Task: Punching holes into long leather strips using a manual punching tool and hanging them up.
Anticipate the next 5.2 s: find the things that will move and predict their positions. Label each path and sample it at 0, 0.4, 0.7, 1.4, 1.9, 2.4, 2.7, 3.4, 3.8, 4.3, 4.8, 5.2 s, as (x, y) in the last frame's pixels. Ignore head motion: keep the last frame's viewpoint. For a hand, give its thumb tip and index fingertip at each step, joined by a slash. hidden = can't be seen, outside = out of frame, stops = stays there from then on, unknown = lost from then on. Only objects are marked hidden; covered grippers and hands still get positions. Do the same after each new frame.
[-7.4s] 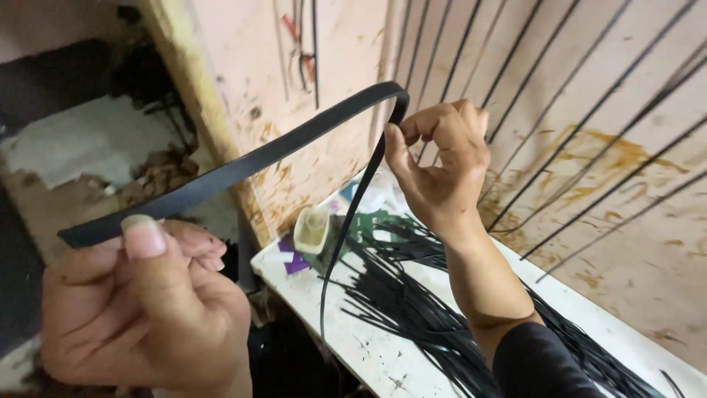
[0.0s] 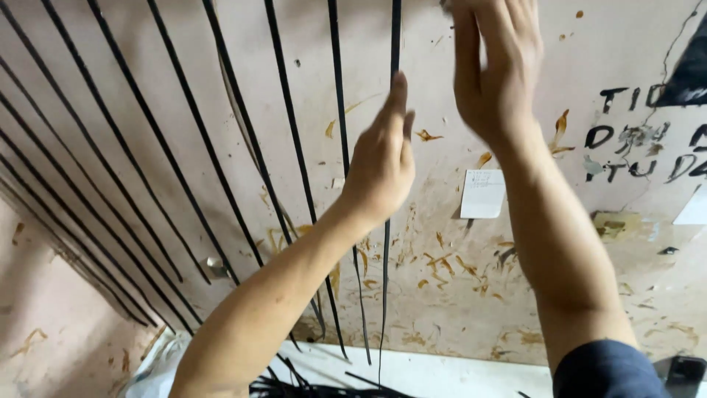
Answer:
long black leather strip: (395, 53) outside stops
left hand: (402, 130)/(400, 76) (413, 342)/(415, 322) outside outside outside outside outside outside outside outside outside outside
right hand: (474, 34)/(456, 45) (466, 314)/(466, 315) outside outside outside outside outside outside outside outside outside outside

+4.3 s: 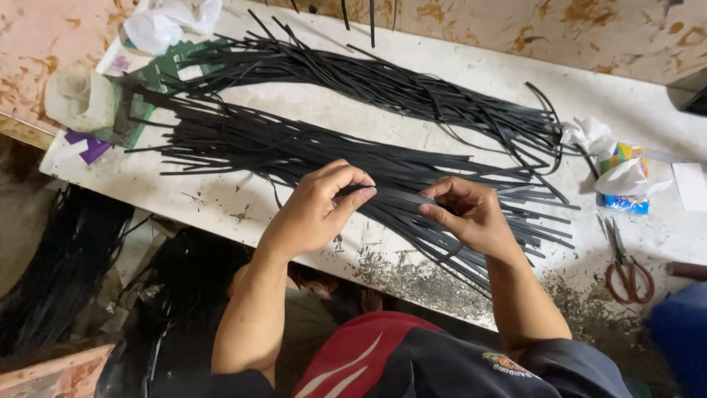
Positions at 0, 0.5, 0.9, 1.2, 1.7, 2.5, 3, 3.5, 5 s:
long black leather strip: (398, 196) (376, 204) (394, 233) (411, 262) (490, 305) outside outside outside outside
left hand: (372, 194)/(374, 188) (346, 205)/(348, 201) (375, 225)/(379, 225) (390, 250)/(384, 263) (467, 304)/(471, 296) outside outside outside outside
right hand: (420, 212)/(422, 201) (400, 214)/(398, 214) (410, 236)/(408, 250) (438, 266)/(431, 280) (513, 322)/(509, 321) outside outside outside outside

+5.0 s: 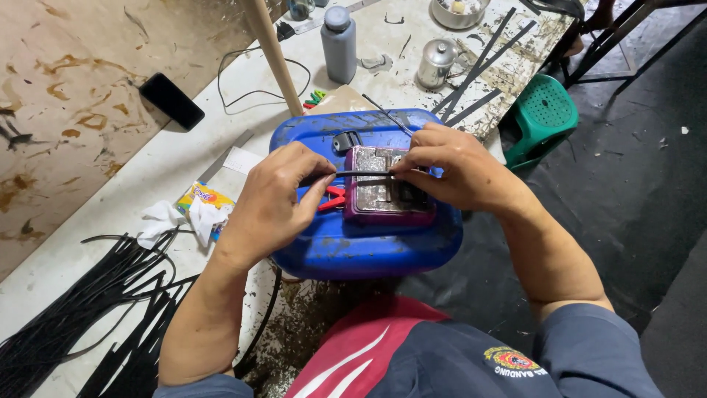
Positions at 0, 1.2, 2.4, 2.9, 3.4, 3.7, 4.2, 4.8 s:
long black leather strip: (362, 174) (401, 172) (415, 171) (404, 174) (403, 173) (394, 174) (407, 175) (414, 173)
left hand: (330, 180)/(335, 175) (381, 176)/(382, 180) (378, 176)/(383, 173) (380, 176)/(383, 175) (377, 175)/(381, 175) (375, 178)/(379, 177) (379, 175)/(385, 176) (380, 173)/(385, 174)
right hand: (396, 172)/(403, 172) (416, 172)/(422, 173) (448, 172)/(455, 171) (420, 172)/(430, 173) (421, 171)/(428, 171) (405, 172)/(411, 171) (424, 172)/(430, 173) (440, 175)/(446, 176)

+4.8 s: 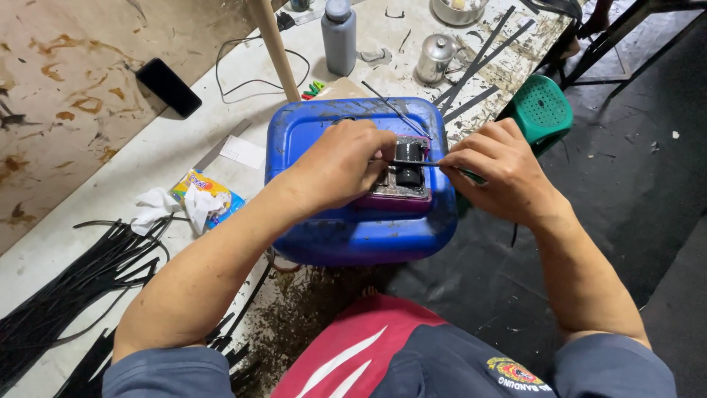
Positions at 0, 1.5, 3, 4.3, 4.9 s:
long black leather strip: (413, 163) (383, 158) (379, 153) (408, 158) (412, 160)
left hand: (379, 162)/(384, 163) (363, 157)/(367, 157) (355, 152)/(360, 151) (383, 159)/(391, 160) (380, 159)/(391, 160)
right hand: (439, 165)/(444, 166) (401, 158)/(409, 157) (396, 153)/(406, 153) (424, 157)/(432, 157) (431, 162)/(442, 163)

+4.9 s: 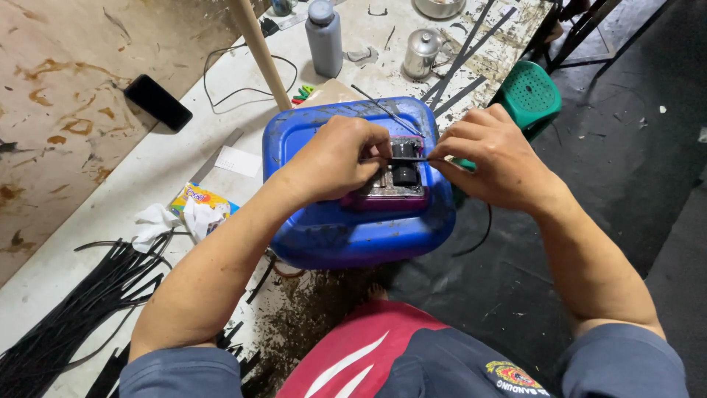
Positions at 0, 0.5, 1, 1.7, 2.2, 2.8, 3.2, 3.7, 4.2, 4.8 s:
long black leather strip: (409, 160) (395, 154) (382, 153) (398, 157) (406, 157) stops
left hand: (377, 161)/(388, 162) (377, 160)/(382, 158) (366, 156)/(370, 155) (383, 156)/(389, 159) stops
right hand: (429, 161)/(439, 161) (407, 151)/(416, 150) (394, 153)/(403, 152) (406, 154)/(415, 153) (421, 156)/(431, 156) (424, 160)/(436, 157) (422, 159)/(432, 159) (409, 160)/(421, 160) (410, 162)/(423, 160) (413, 163)/(427, 162)

